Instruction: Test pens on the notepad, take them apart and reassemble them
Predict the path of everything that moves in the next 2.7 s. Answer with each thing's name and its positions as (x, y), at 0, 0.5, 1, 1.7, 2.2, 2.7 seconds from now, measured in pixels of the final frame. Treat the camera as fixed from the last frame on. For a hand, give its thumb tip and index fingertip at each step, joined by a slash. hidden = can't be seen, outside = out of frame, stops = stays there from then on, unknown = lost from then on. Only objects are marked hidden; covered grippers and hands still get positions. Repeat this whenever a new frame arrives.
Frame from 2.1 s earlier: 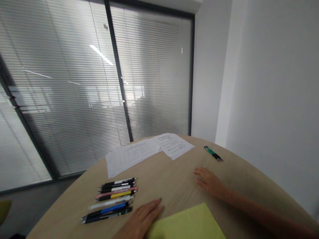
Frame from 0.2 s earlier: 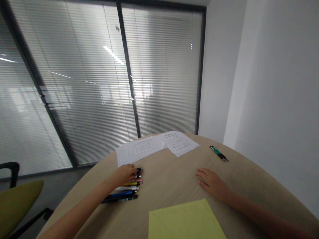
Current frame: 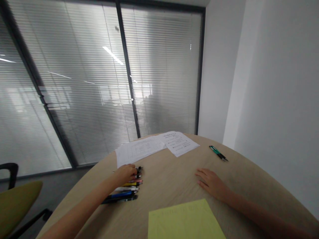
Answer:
white pen barrel with black clip: (134, 177) (138, 162) (148, 158) (146, 163) stops
left hand: (135, 177)/(133, 180) (140, 157)/(141, 158) (145, 143)/(146, 148) (141, 144)/(142, 154) stops

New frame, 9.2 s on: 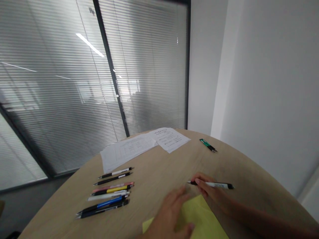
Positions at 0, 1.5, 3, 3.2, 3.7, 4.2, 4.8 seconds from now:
white pen barrel with black clip: (212, 185) (187, 160) (167, 169) (165, 167) (167, 167) (168, 168) (168, 170)
left hand: (189, 225)/(190, 196) (165, 181)/(168, 181) (159, 174)/(161, 180) (157, 172)/(158, 176) (156, 172)/(157, 178) (154, 171)/(153, 181) (154, 169)/(154, 181)
right hand: (195, 180)/(195, 186) (182, 142)/(186, 158) (177, 169)/(174, 170) (178, 164)/(179, 168) (179, 157)/(185, 166) (181, 158)/(185, 168) (183, 160)/(186, 170)

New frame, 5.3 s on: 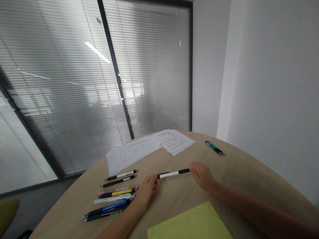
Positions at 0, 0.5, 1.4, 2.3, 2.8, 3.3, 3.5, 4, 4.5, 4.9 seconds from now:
white pen barrel with black clip: (173, 174) (174, 173) (174, 173) (171, 172) (171, 170) (171, 171) (171, 171) (170, 171) (170, 170) (168, 169)
right hand: (190, 166)/(189, 174) (189, 162)/(193, 172) (187, 162)/(191, 173) (185, 162)/(186, 172) (183, 164)/(183, 168) (184, 163)/(185, 171) (184, 164)/(185, 171) (184, 164)/(185, 169) (184, 163)/(186, 169) (187, 160)/(187, 162)

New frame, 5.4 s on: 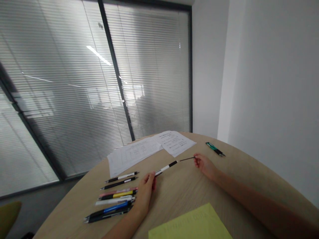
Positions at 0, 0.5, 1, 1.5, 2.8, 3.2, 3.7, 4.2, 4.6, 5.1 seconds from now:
white pen barrel with black clip: (165, 169) (177, 180) (179, 188) stops
thin ink refill: (187, 159) (189, 156) (186, 161) (179, 170) (174, 173) (169, 169) (173, 161) (174, 160) (174, 159) hidden
small pen spring: hidden hidden hidden hidden (185, 164) (187, 156) (188, 156) (184, 163) (185, 167) (181, 163)
metal pen tip cone: (194, 157) (196, 156) (193, 158) (188, 164) (188, 162) (190, 156) (191, 157) (186, 162) (188, 160) (190, 157)
left hand: (155, 171)/(155, 183) (165, 181)/(166, 187) (170, 192)/(173, 192) (167, 184)/(168, 183) (163, 182)/(163, 187) (160, 178)/(160, 183) (170, 171)/(172, 170) (178, 168)/(176, 170) (182, 170)/(182, 172) (177, 165)/(177, 168)
right hand: (195, 157)/(195, 156) (196, 156)/(197, 155) (194, 158)/(194, 157) (188, 164)/(188, 165) (189, 162)/(188, 164) (192, 157)/(192, 157) (191, 157)/(192, 158) (186, 161)/(187, 163) (185, 167)/(187, 168) (191, 156)/(191, 160)

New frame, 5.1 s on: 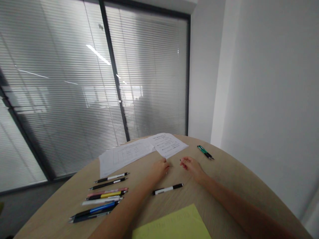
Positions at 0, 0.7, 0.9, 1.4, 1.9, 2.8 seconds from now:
white pen barrel with black clip: (167, 189) (167, 189) (167, 189) (167, 189) (168, 190) (165, 182)
left hand: (167, 167)/(168, 170) (171, 163)/(172, 166) (166, 165)/(170, 167) (156, 200)/(158, 192) (156, 196)/(160, 193) (154, 191)/(157, 190)
right hand: (181, 159)/(182, 163) (182, 161)/(181, 160) (184, 163)/(181, 163) (185, 163)/(180, 161) (185, 163)/(178, 163) (190, 171)/(186, 172)

